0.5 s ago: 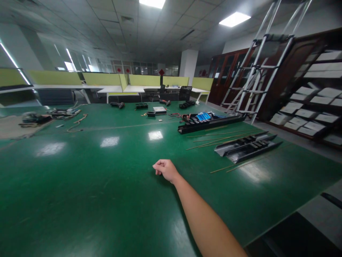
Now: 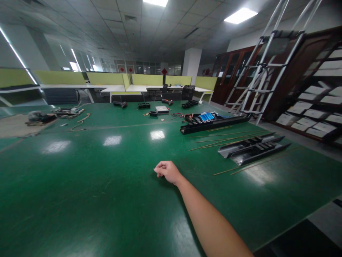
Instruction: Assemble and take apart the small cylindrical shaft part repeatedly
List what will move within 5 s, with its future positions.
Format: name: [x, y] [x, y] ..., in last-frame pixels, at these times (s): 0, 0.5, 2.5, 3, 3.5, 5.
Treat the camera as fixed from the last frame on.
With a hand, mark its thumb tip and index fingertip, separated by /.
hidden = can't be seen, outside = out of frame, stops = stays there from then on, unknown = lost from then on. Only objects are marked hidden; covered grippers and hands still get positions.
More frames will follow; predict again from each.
right hand: [154, 170]/[156, 171] [147, 184]/[151, 184] [148, 179]/[150, 179] [148, 180]/[150, 180] [148, 180]/[150, 180] [150, 177]/[150, 175]

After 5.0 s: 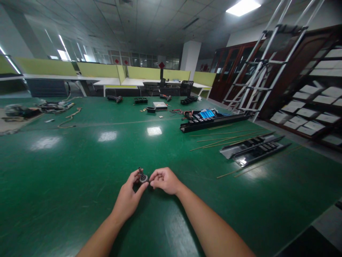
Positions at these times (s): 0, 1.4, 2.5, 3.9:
left hand: [147, 182]/[142, 170] [146, 183]/[145, 174] [148, 184]/[147, 176] [145, 181]/[145, 171]
right hand: [150, 185]/[149, 182] [150, 185]/[150, 174] [150, 184]/[151, 179] [153, 180]/[156, 176]

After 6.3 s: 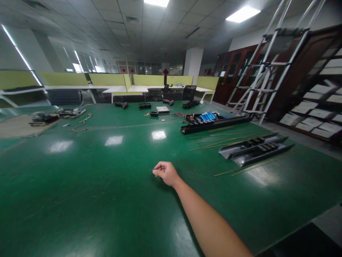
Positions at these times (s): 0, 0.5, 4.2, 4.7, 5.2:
right hand: [153, 172]/[154, 171] [150, 177]/[151, 177] stops

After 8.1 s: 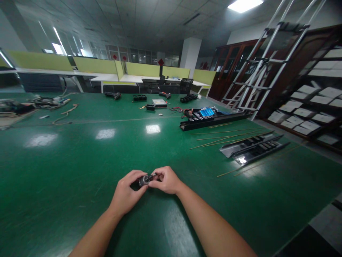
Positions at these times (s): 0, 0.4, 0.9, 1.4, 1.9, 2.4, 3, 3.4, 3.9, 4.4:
left hand: [147, 184]/[148, 176] [147, 184]/[147, 174] [147, 184]/[147, 176] [148, 184]/[149, 176] [148, 183]/[145, 173] [149, 182]/[146, 176] [148, 182]/[145, 174] [148, 182]/[145, 174] [147, 181]/[143, 173] [146, 180]/[142, 172]

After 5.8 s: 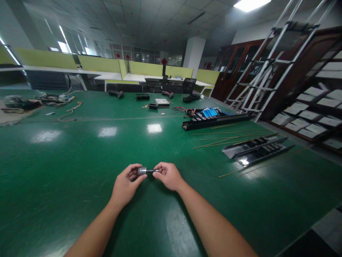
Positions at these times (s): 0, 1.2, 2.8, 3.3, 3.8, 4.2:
right hand: [154, 175]/[154, 172] [155, 173]/[156, 172] [164, 162]/[162, 169] [160, 166]/[160, 172] [145, 197]/[149, 196] [147, 196]/[150, 193]

